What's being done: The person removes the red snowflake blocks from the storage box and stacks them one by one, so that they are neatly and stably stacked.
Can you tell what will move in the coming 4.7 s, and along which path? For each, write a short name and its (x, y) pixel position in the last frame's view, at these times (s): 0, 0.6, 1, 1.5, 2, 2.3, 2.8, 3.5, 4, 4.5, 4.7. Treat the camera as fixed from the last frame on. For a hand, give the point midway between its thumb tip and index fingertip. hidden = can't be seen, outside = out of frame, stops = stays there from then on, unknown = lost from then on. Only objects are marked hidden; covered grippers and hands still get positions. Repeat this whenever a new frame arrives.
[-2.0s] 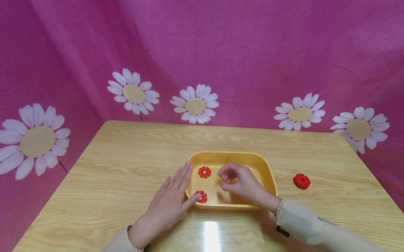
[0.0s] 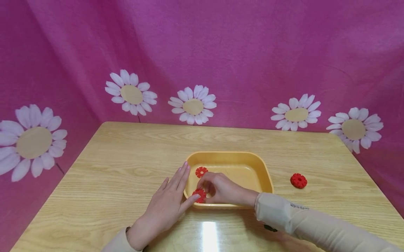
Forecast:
red snowflake block: (199, 195) (209, 190) (223, 181) (246, 173) (275, 166) (292, 168) (300, 178) stops
right hand: (202, 192) (214, 186) (229, 179) (250, 172) (277, 166) (293, 168) (302, 176) (294, 168) (247, 160) (214, 168) (208, 170)

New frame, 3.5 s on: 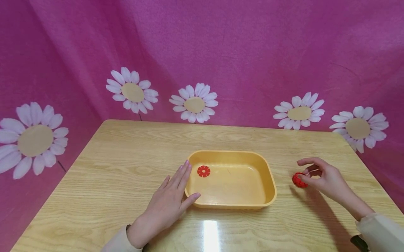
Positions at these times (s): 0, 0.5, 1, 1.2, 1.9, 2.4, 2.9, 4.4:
red snowflake block: (203, 171) (203, 171) (203, 171) (203, 171) (203, 173) (205, 174) (213, 169) (303, 179)
right hand: (296, 168) (249, 159) (215, 167) (209, 169) (208, 171) (209, 172) (219, 168) (304, 177)

